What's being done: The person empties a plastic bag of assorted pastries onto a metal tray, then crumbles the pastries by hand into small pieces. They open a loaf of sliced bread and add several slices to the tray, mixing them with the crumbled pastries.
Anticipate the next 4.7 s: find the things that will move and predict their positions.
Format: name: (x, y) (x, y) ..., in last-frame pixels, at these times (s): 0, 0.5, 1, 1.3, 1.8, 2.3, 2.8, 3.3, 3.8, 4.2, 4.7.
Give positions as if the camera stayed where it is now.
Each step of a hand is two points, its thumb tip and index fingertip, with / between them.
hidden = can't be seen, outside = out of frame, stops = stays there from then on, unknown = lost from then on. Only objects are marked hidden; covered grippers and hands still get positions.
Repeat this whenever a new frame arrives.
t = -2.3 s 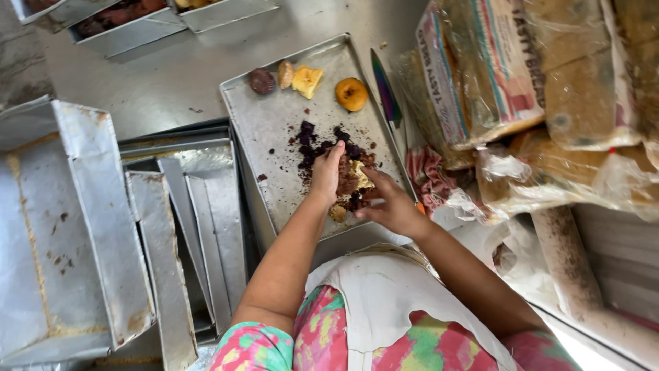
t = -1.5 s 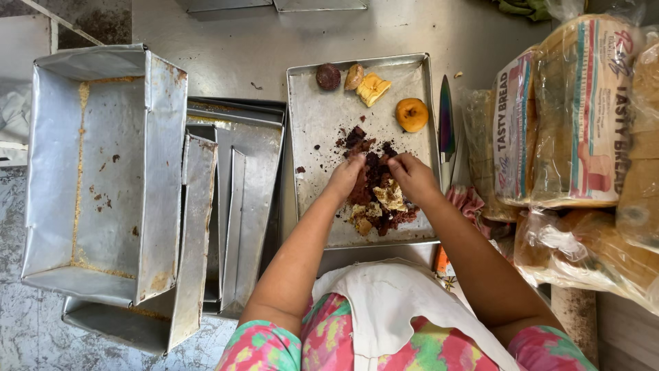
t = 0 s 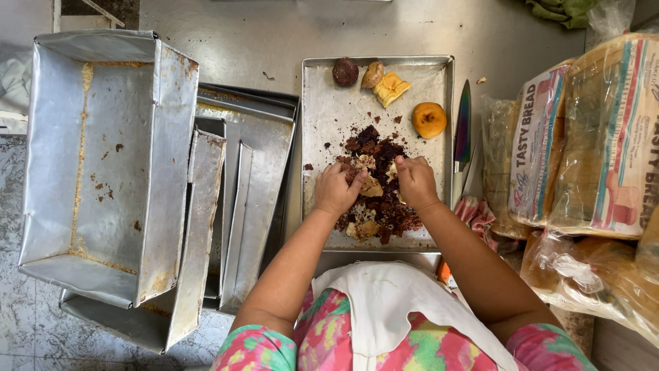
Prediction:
yellow pastry slice: (390, 90) (390, 90) (390, 90) (390, 90) (390, 90) (390, 90) (390, 90) (390, 90) (390, 90) (388, 85) (380, 167)
round orange bun: (429, 120) (429, 120) (429, 120) (429, 120) (381, 153) (392, 173) (383, 172) (382, 167) (382, 140) hidden hidden
pile of crumbled pastry: (376, 201) (374, 185) (376, 187) (378, 187) (375, 195) stops
left hand: (370, 174)/(351, 174) (359, 181)/(371, 175) (367, 144)/(365, 151) (364, 154)/(365, 143) (379, 150)/(369, 118) (399, 154)/(377, 167) (374, 161)/(375, 159) (370, 148)/(380, 158) (369, 165)/(369, 146) (365, 156)/(358, 145) (372, 139)/(371, 146)
right hand: (394, 156)/(400, 177) (388, 190)/(386, 177) (390, 152)/(394, 160) (393, 163)/(394, 146) (389, 169)/(386, 152) (389, 182)/(390, 180) (397, 175)/(396, 169) (386, 177)/(386, 156) (383, 140)/(392, 130) (380, 94)/(402, 76) (378, 158)/(376, 151)

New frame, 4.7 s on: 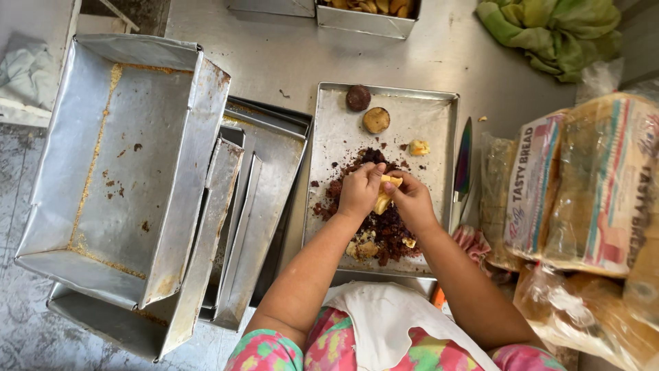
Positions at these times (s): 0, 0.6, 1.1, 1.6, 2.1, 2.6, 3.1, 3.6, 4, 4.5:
small tan muffin: (376, 121) (376, 121) (376, 121) (376, 121) (376, 121) (355, 150) (390, 200) (401, 210) (390, 229) (394, 220)
yellow pastry slice: (386, 192) (382, 190) (370, 192) (389, 197) (368, 185) hidden hidden hidden hidden hidden
paper muffin liner: hidden hidden hidden hidden hidden hidden hidden (410, 207) (437, 192) (413, 246)
left hand: (383, 165)/(379, 172) (369, 174)/(371, 180) (369, 167)/(374, 188) (390, 201)/(389, 175) (377, 192)/(364, 166) (351, 163)/(341, 146) (390, 185)/(385, 174) (408, 226)/(408, 193) (378, 236)/(407, 204) (382, 213)/(390, 198)
right hand: (385, 183)/(384, 176) (391, 202)/(395, 185) (417, 189)/(409, 186) (389, 193)/(389, 185) (380, 153)/(390, 145) (356, 160)/(363, 142) (399, 200)/(402, 192) (424, 199)/(422, 198) (465, 185)/(463, 185) (411, 222)/(412, 212)

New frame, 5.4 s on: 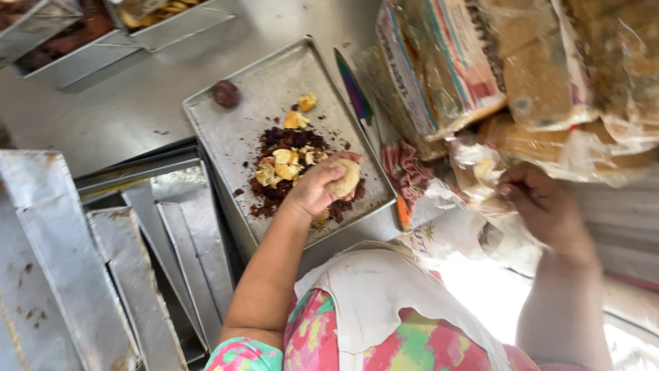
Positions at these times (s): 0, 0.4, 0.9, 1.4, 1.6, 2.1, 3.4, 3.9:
round chocolate muffin: (227, 94) (227, 94) (227, 94) (227, 94) (227, 94) (227, 94) (272, 151) (287, 186)
small tan muffin: (343, 178) (328, 168) (294, 184) (288, 178) (292, 176) hidden hidden hidden
paper muffin liner: (497, 196) (523, 253) hidden hidden hidden hidden hidden hidden
left hand: (343, 168)/(359, 158) (327, 161)/(331, 147) (284, 160)/(298, 179) (279, 176)/(280, 165) (289, 166)/(291, 175) (285, 174)/(282, 163) (254, 148)/(256, 137) (288, 192)/(274, 176)
right hand: (507, 189)/(503, 186) (532, 243)/(525, 240) (327, 211)/(321, 183) (301, 187)/(295, 175) (298, 176)/(291, 175) (312, 153)/(310, 157) (308, 167)/(301, 156) (301, 187)/(297, 178)

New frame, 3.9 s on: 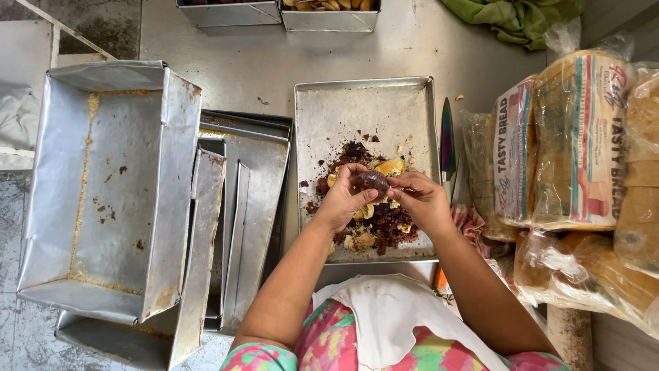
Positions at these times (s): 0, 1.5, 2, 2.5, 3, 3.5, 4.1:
round chocolate muffin: (371, 183) (381, 194) (382, 201) (381, 199) (379, 196) (379, 212) (392, 224)
brown-stained paper muffin liner: hidden (400, 208) (406, 203) (401, 208) (401, 209) (402, 214) (422, 221)
left hand: (376, 191)/(366, 170) (387, 202)/(381, 185) (374, 190)/(383, 192) (390, 218)/(383, 183) (392, 210)/(381, 184) (371, 217)/(393, 197) (382, 228)/(405, 175)
right hand: (389, 192)/(390, 182) (411, 210)/(417, 202) (423, 199)/(414, 193) (402, 207)/(402, 204) (396, 218)/(400, 206) (417, 215)/(417, 210) (449, 213)/(450, 196)

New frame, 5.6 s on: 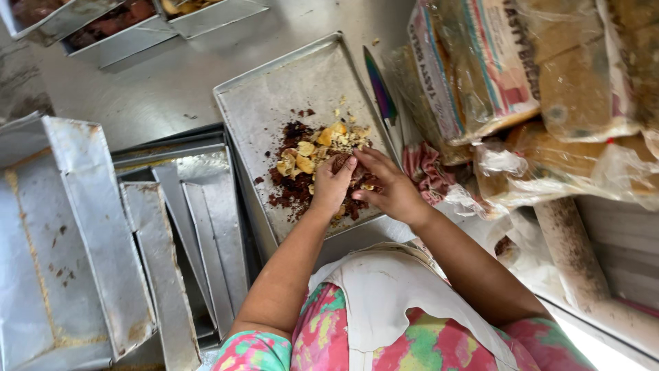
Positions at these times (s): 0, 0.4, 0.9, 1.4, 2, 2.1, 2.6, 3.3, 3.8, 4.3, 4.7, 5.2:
round chocolate muffin: (346, 169) (324, 171) hidden hidden hidden hidden hidden hidden hidden hidden hidden hidden
pile of crumbled pastry: (314, 167) (314, 167) (314, 167) (315, 178) (307, 174) (308, 175) (313, 175) (317, 175) (318, 171) (313, 167) (323, 161) (329, 164)
bagged loaf of sliced bread: (638, 62) (638, 62) (638, 62) (638, 62) (638, 62) (638, 62) (638, 62) (638, 62) (638, 62) (638, 62) (638, 62) outside
left hand: (352, 161)/(354, 165) (318, 159)/(324, 160) (314, 163)/(313, 180) (298, 183)/(294, 173) (302, 178)/(296, 148) (299, 180)/(296, 148) (292, 167)/(283, 168) (318, 179)/(288, 154) (314, 169)/(310, 162) (330, 169)/(309, 149) (320, 164)/(312, 156) (323, 160)/(319, 144)
right hand: (358, 197)/(361, 152) (331, 177)/(326, 164) (332, 157)/(342, 163) (343, 174)/(343, 172) (309, 198)/(297, 155) (307, 194)/(299, 156) (319, 147)/(326, 142) (332, 163)/(331, 153) (339, 163)/(338, 159) (349, 166)/(343, 158) (390, 166)/(391, 141) outside

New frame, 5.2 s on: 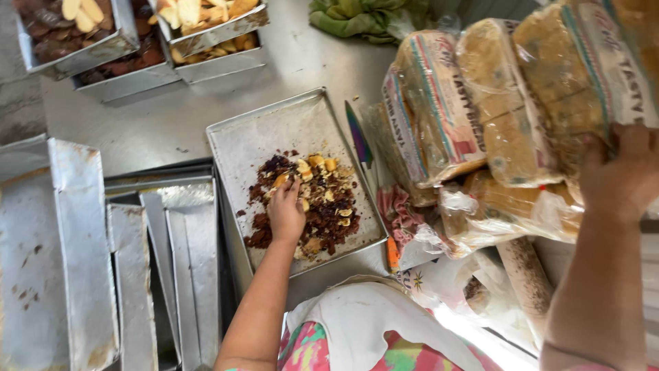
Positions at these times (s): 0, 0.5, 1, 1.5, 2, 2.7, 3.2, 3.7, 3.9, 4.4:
knife with iridescent blade: (362, 148) (362, 148) (362, 148) (362, 148) (361, 155) (363, 171) (361, 145) (200, 130) (154, 151) (126, 132)
bagged loaf of sliced bread: (592, 91) (566, 79) (482, 111) (298, 227) (260, 235) (248, 218) (249, 217) (243, 235) (241, 237) (237, 237)
left hand: (301, 199)/(298, 184) (302, 209)/(300, 205) (319, 215)/(291, 176) (294, 236)/(300, 216) (254, 249)/(264, 226) (244, 236)/(260, 216) (242, 232)/(260, 214) (236, 249)/(251, 229) (236, 256)/(252, 238) (228, 254)/(247, 238)
right hand: (582, 147)/(615, 138) (570, 156)/(582, 154) (524, 189)/(531, 194) (343, 220)/(341, 217) (365, 202)/(378, 181) (363, 202)/(376, 189) (365, 182)/(378, 173) (247, 146)/(240, 131) (200, 151)/(188, 139) (321, 170)/(322, 161)

